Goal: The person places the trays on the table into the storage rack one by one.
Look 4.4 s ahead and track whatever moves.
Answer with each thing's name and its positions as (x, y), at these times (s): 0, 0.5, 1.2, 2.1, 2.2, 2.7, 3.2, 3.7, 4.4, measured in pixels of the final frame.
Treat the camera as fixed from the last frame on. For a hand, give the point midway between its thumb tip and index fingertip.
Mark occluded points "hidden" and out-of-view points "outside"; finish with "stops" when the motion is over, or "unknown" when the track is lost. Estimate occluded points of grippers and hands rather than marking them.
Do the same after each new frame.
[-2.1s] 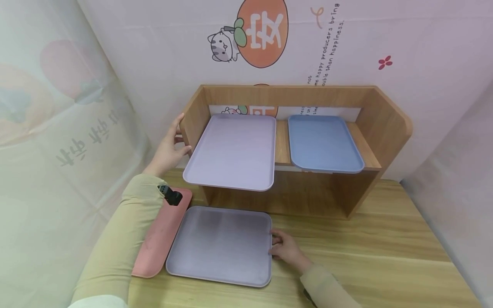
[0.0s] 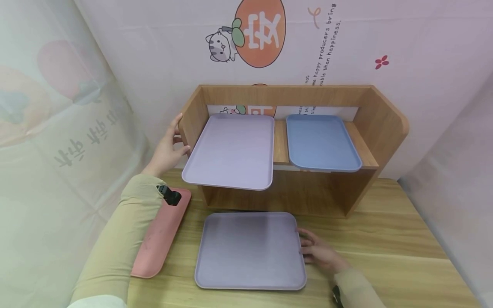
purple tray: (250, 249) (252, 249) (257, 246) (269, 223) (271, 221) (271, 215) (269, 211) stops
right hand: (303, 241) (304, 240) (311, 236) (321, 229) (321, 229) (316, 228) (310, 230) (304, 232) (312, 224)

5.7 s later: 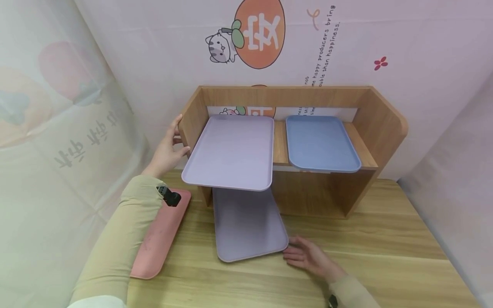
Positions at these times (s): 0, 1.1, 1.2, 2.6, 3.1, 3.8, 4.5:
purple tray: (246, 216) (238, 206) stops
right hand: (297, 239) (284, 226) (285, 225) (382, 193) (416, 148) (401, 132) (401, 131)

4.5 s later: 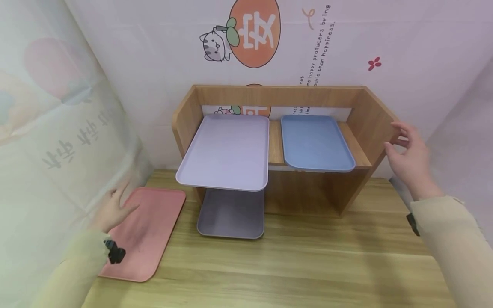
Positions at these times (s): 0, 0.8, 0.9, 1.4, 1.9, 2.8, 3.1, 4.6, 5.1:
pink tray: (143, 231) (141, 231) (141, 231) (149, 231) (157, 230) (161, 232) (163, 233) hidden hidden
left hand: (140, 190) (146, 242) (146, 242) (154, 242) (165, 242) unknown

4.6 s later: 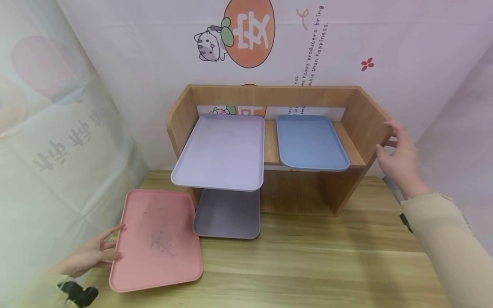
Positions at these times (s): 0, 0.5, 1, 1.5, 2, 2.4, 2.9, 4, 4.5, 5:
pink tray: hidden hidden (143, 244) (174, 252) (240, 242) (284, 226) (309, 235) stops

